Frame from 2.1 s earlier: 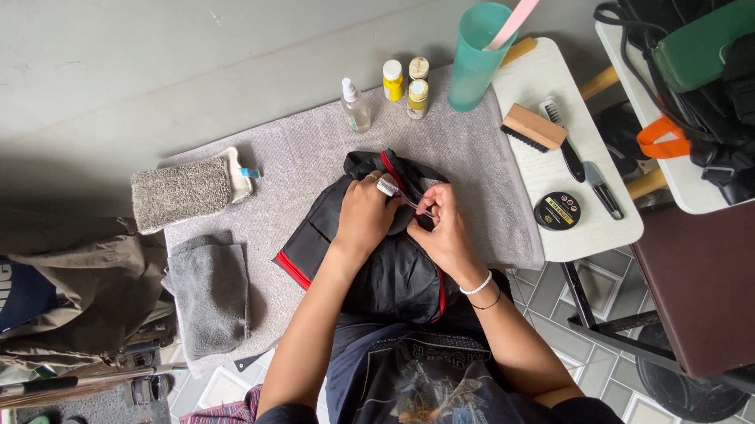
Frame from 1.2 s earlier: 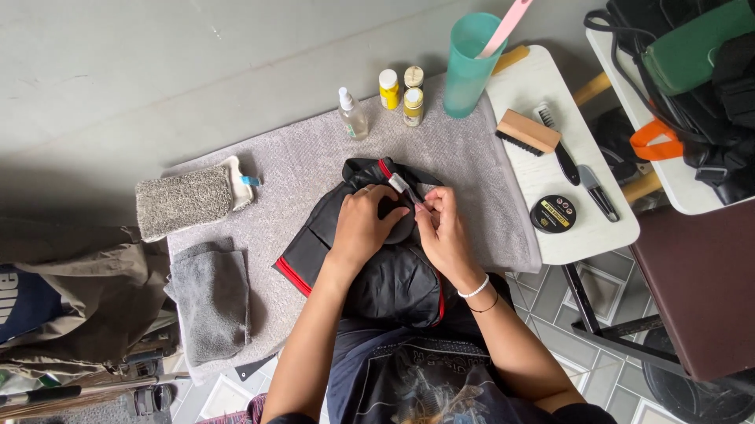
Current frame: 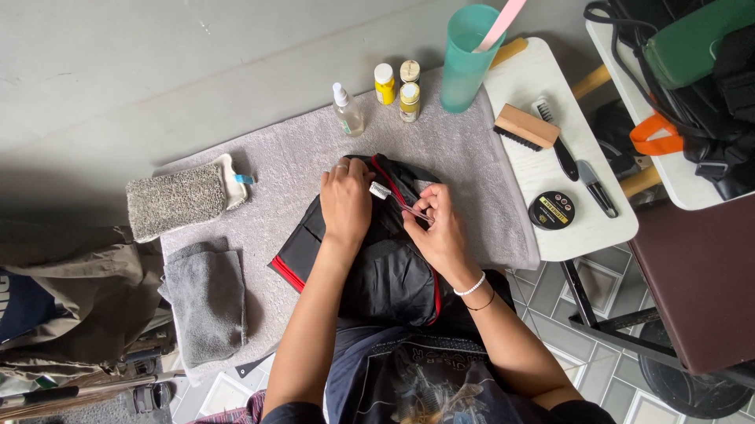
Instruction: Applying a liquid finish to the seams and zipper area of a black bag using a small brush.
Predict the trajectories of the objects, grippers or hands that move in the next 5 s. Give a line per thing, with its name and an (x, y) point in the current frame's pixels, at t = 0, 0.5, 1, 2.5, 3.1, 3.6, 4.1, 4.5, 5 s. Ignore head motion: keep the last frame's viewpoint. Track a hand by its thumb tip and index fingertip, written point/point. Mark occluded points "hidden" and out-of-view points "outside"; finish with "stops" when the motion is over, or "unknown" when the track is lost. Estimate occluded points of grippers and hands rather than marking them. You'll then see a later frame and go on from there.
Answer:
black bag with red zipper: (370, 251) (369, 250) (369, 250) (384, 245) (369, 251) (366, 250) (368, 249) (373, 249) (382, 244)
clear toothbrush: (406, 207) (406, 208) (404, 207) (476, 182) (456, 187) (439, 189) (438, 191) (444, 188) (457, 181)
round black sponge pad: (386, 217) (379, 217) hidden (265, 192) stops
left hand: (372, 179)/(362, 176) (389, 198)/(378, 186) (361, 168)/(350, 167) (374, 219)/(369, 205) (308, 290)/(286, 254) (270, 239)/(259, 232) (315, 230)/(312, 231) (371, 164)/(352, 148) (368, 221)/(359, 189)
right hand: (407, 216)/(423, 197) (410, 216)/(426, 196) (408, 217)/(424, 198) (464, 194)/(455, 208) (423, 206)/(440, 212) (410, 215)/(434, 215) (410, 214)/(431, 215) (414, 210)/(433, 214) (424, 205)/(441, 212)

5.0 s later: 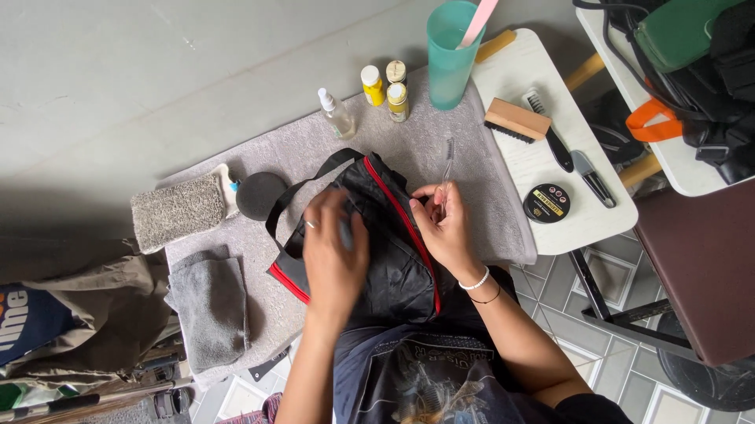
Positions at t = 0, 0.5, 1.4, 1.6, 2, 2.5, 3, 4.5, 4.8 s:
black bag with red zipper: (373, 243) (355, 244) (348, 243) (347, 247) (341, 253) (350, 258) (313, 261) (291, 162) (378, 262)
clear toothbrush: (446, 175) (452, 177) (436, 243) (436, 231) (465, 214) (431, 199) (527, 131) hidden hidden
left hand: (356, 220)/(345, 189) (411, 322)/(429, 314) (313, 275)/(313, 274) (303, 284)/(302, 285) (286, 315)/(283, 324) (342, 325)/(335, 325) (199, 397)/(184, 404) outside (168, 356)/(163, 357)
right hand: (415, 202)/(432, 207) (421, 200)/(436, 208) (415, 279)/(428, 282) (419, 261)/(413, 251) (432, 240)/(446, 241) (400, 254)/(430, 231) (458, 179)/(489, 174) (694, 1)/outside (648, 177)/(640, 165)

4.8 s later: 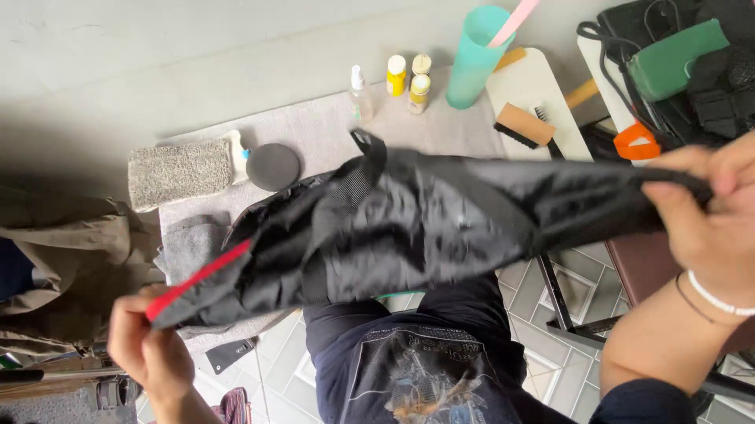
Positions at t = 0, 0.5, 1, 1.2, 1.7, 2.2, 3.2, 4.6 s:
black bag with red zipper: (407, 230) (403, 252) (397, 252) (393, 254) (403, 245) (403, 244) (400, 244) (398, 233)
clear toothbrush: hidden (645, 183) (516, 184) (511, 179) (513, 180) (508, 174) (452, 178) (463, 150)
left hand: (168, 310)/(165, 310) (218, 313)/(212, 304) (301, 236)/(283, 202) (406, 218)/(356, 193) (375, 167)/(359, 126) (345, 180)/(320, 159) (350, 181)/(307, 145) (299, 200)/(298, 180)
right hand: (654, 175)/(648, 164) (571, 206)/(611, 214) (509, 206)/(528, 208) (505, 200)/(521, 205) (507, 198)/(521, 206) (495, 188)/(510, 191) (445, 206)/(460, 193) (446, 159)/(471, 165)

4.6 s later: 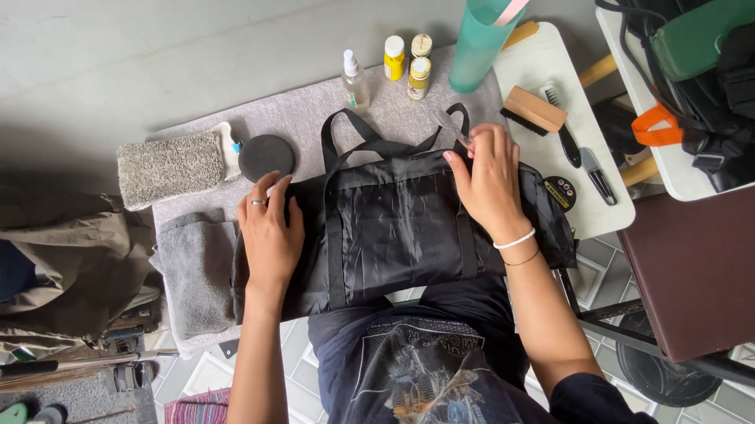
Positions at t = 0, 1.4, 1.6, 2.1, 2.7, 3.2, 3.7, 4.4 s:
black bag with red zipper: (395, 232) (397, 237) (400, 233) (401, 232) (396, 229) (347, 255) (353, 247) (359, 237)
clear toothbrush: (465, 143) (597, 203) (600, 247) (615, 271) (658, 207) (563, 150) (459, 162) (451, 130)
left hand: (291, 199)/(288, 179) (395, 208)/(396, 185) (422, 193)/(414, 152) (326, 189)/(305, 166) (284, 229)/(267, 225) (234, 329)/(218, 326) (376, 257)/(371, 225) (388, 200)/(372, 165)
right hand: (446, 153)/(473, 158) (555, 201)/(567, 229) (544, 232)/(582, 253) (549, 262)/(583, 275) (546, 208)/(618, 214) (480, 180)/(531, 171) (432, 180)/(455, 177) (461, 143)/(454, 144)

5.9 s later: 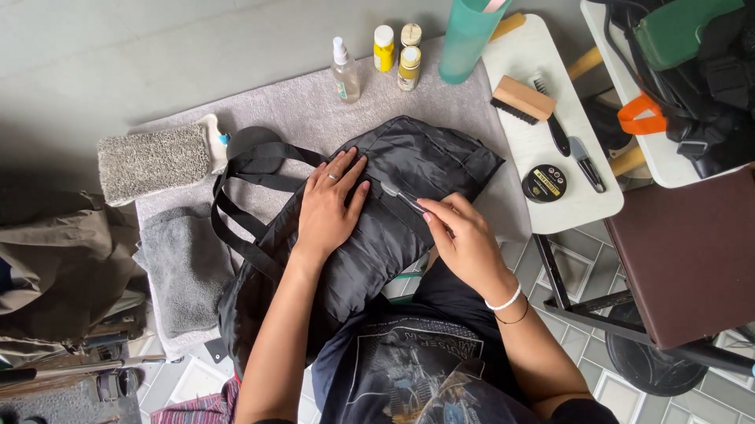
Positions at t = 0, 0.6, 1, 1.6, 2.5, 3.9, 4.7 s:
right hand: (430, 215)/(418, 201) (426, 218)/(412, 211) (429, 220)/(416, 212) (431, 216)/(419, 210) (427, 220)/(414, 211) (427, 224)/(415, 224) (426, 220)/(412, 216)

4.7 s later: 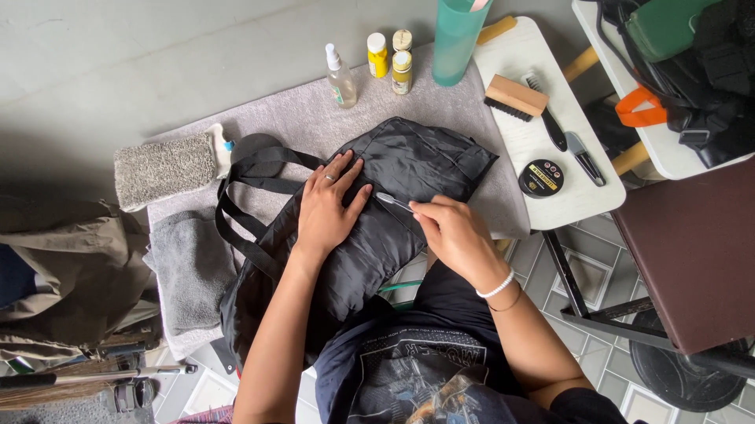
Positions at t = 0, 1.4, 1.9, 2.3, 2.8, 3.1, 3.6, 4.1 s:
clear toothbrush: (410, 210) outside (440, 176) (432, 222) (433, 221) (437, 229) (429, 226) (407, 210)
left hand: (369, 188)/(363, 160) (379, 194)/(370, 186) stops
right hand: (421, 216)/(407, 213) outside/(486, 13) (455, 177)/(439, 176) (444, 226)/(429, 221) (443, 227)/(431, 221) (450, 237)/(435, 232) (444, 233)/(429, 228) (420, 218)/(410, 214)

